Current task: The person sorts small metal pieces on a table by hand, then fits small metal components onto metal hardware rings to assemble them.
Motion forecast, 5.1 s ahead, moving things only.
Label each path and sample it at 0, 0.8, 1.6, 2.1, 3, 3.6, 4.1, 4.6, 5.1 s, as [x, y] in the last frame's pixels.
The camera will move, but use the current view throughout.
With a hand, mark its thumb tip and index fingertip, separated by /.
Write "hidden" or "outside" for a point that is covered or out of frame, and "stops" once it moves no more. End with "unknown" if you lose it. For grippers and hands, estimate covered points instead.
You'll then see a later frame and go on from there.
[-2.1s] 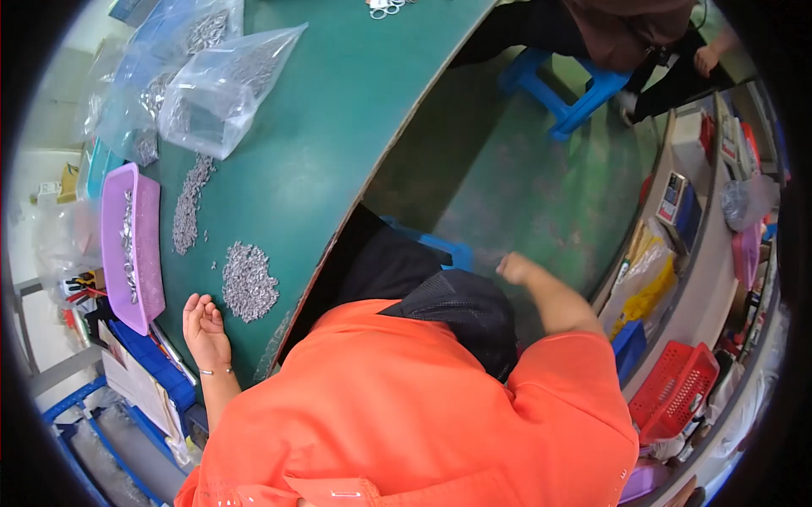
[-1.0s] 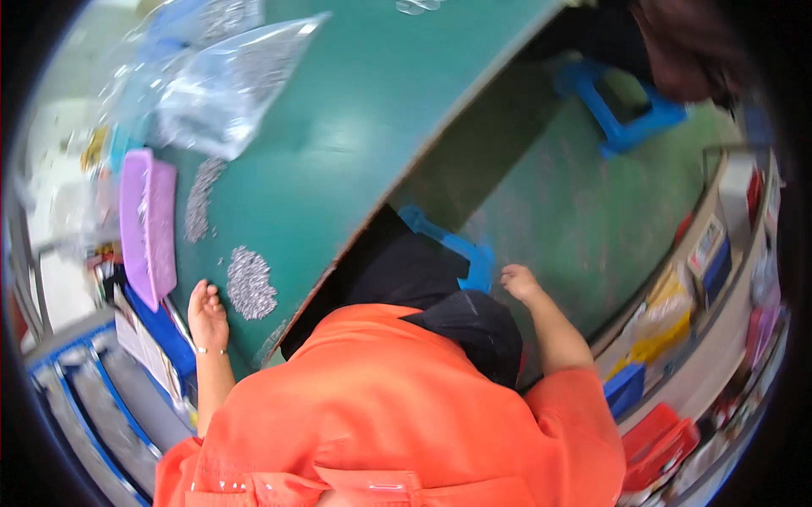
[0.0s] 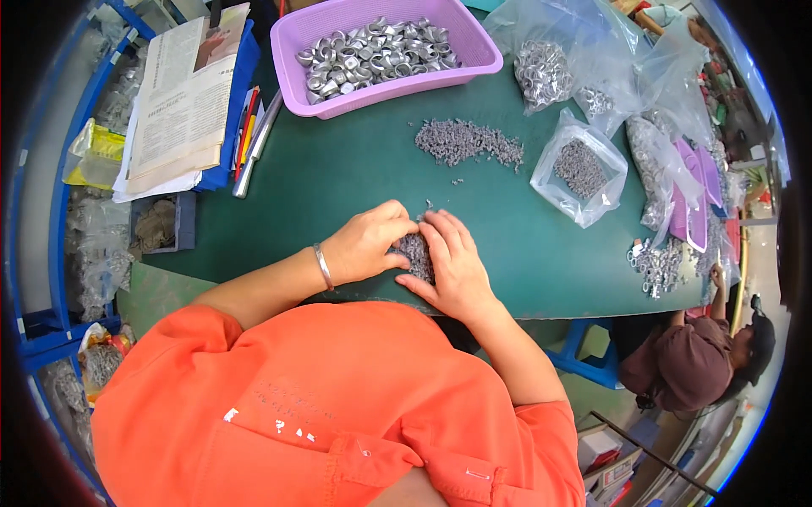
left hand: [406, 267]/[415, 232] [408, 224]/[412, 213] [408, 244]/[416, 238] [427, 170]/[434, 151] [427, 178]/[435, 167] [430, 185]/[436, 179] [427, 219]/[436, 209] [428, 241]/[433, 225] [421, 223]/[423, 216]
right hand: [403, 280]/[424, 222] [451, 234]/[455, 226] [463, 208]/[461, 202] [456, 179]/[447, 155] [482, 210]/[477, 195] [471, 215]/[472, 207] [452, 227]/[471, 227] [452, 232]/[457, 225] [452, 216]/[452, 208]

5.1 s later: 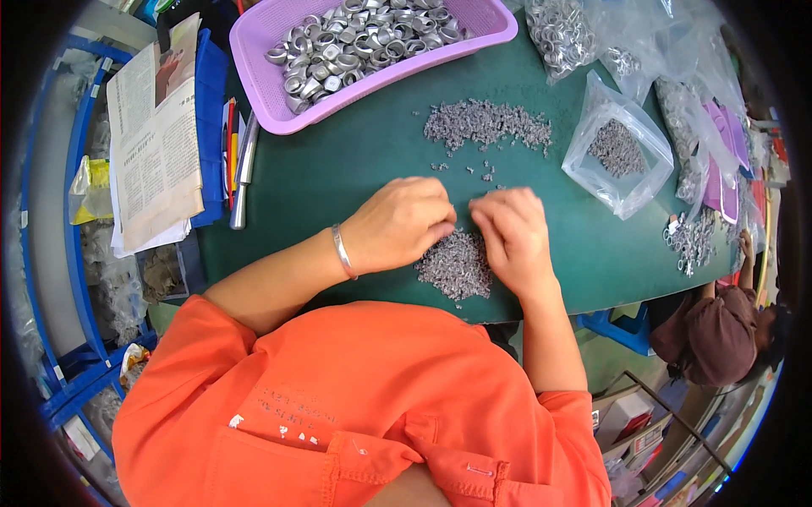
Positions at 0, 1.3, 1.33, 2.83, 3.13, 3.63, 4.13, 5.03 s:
left hand: [446, 226]/[448, 219] [448, 159]/[446, 151] [447, 159]/[445, 151] [432, 171]/[437, 155] [421, 181]/[427, 161] [425, 181]/[427, 161] [447, 214]/[449, 209] [466, 218]/[469, 213]
right hand: [480, 214]/[480, 207] [630, 3]/[631, 1] [629, 2]/[631, 1] [504, 197]/[507, 190] [526, 196]/[526, 190] [514, 196]/[518, 192] [511, 219]/[515, 215] [513, 236]/[515, 232]

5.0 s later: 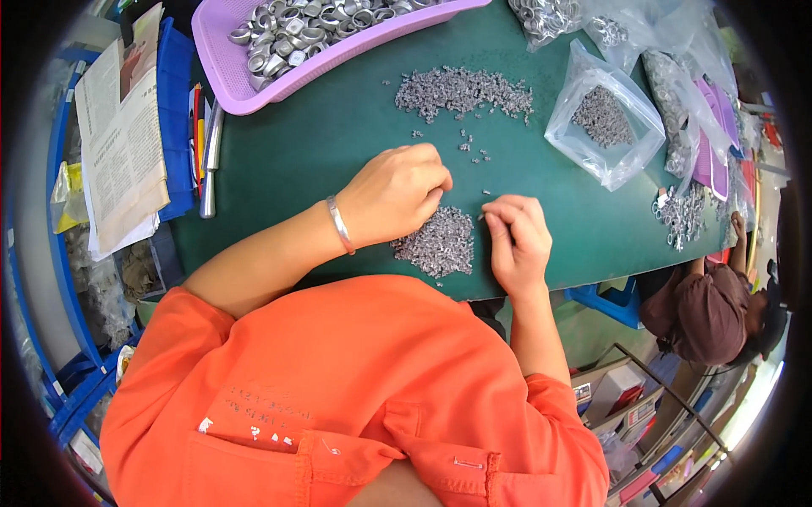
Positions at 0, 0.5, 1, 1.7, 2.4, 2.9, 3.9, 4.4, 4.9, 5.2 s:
left hand: [440, 194]/[443, 189] [455, 192]/[457, 188] [458, 154]/[462, 146] [435, 168]/[442, 166] [451, 150]/[454, 144] [435, 206]/[438, 203] [362, 155]/[363, 150] [362, 155]/[364, 151] stops
right hand: [492, 211]/[493, 206] [496, 176]/[500, 168] [475, 183]/[480, 173] [471, 172]/[476, 166] [475, 143]/[478, 132] [484, 135]/[484, 122] [507, 167]/[490, 152] [482, 178]/[481, 171] [467, 179]/[469, 171] [468, 177]/[468, 168]

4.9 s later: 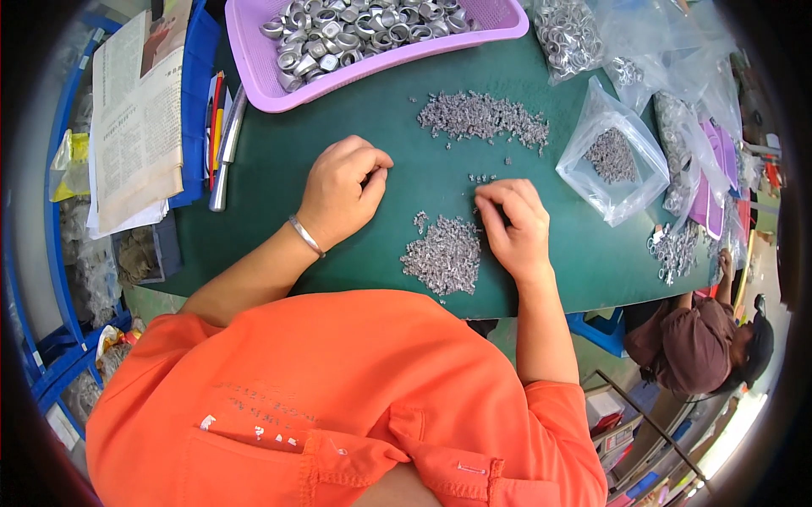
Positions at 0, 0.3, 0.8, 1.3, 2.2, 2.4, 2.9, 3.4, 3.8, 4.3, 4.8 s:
right hand: [479, 201]/[482, 194] [480, 200]/[481, 192] [481, 212]/[483, 204] [490, 193]/[490, 184] [502, 189]/[504, 184] [500, 196]/[504, 191] [519, 208]/[520, 202] [482, 222]/[485, 216] [498, 188]/[499, 178] [512, 172]/[515, 163] [506, 202]/[511, 195]

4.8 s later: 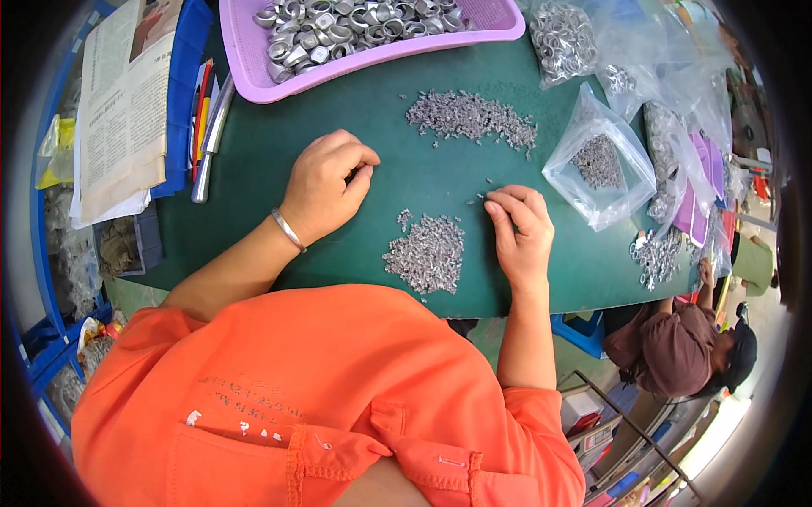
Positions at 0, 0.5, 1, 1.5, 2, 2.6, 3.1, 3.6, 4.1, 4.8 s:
right hand: [491, 203]/[496, 196] [457, 178]/[436, 154] [498, 185]/[481, 158] [484, 180]/[485, 173] [477, 210]/[479, 200] [493, 191]/[496, 189] [470, 193]/[473, 184] [458, 195]/[461, 186] [435, 191]/[441, 181] [495, 233]/[495, 218]

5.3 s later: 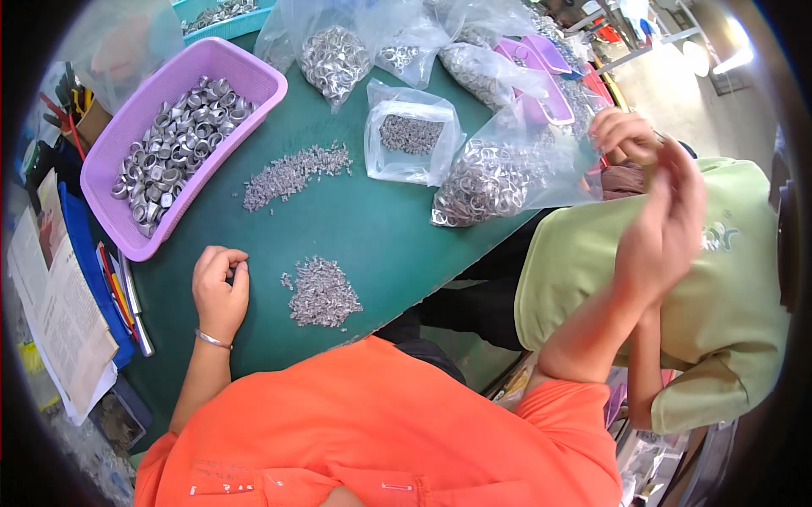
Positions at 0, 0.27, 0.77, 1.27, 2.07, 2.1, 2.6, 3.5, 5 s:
handful of silver metal rings: hidden hidden hidden hidden [575, 166] [570, 168] [364, 237] [380, 228] [380, 228]
silver metal ring: hidden hidden hidden hidden hidden hidden hidden [346, 228] [353, 285]
silver metal ring: hidden hidden hidden hidden hidden hidden hidden [399, 257] [367, 276]
left hand: [240, 264]/[241, 259] [241, 266]/[241, 262] [244, 266]/[244, 262] [241, 262]/[240, 258] [231, 266]/[233, 262] [232, 264]/[234, 261] [237, 263]/[238, 258] [343, 236]/[342, 225] [348, 289]/[346, 278]
right hand: [652, 170]/[641, 150] [543, 169]/[535, 162] [486, 163]/[487, 146] [471, 166]/[485, 152] [600, 139]/[577, 131] [595, 139]/[569, 130] [357, 236]/[364, 212] [408, 255]/[415, 252] [366, 270]/[374, 254]

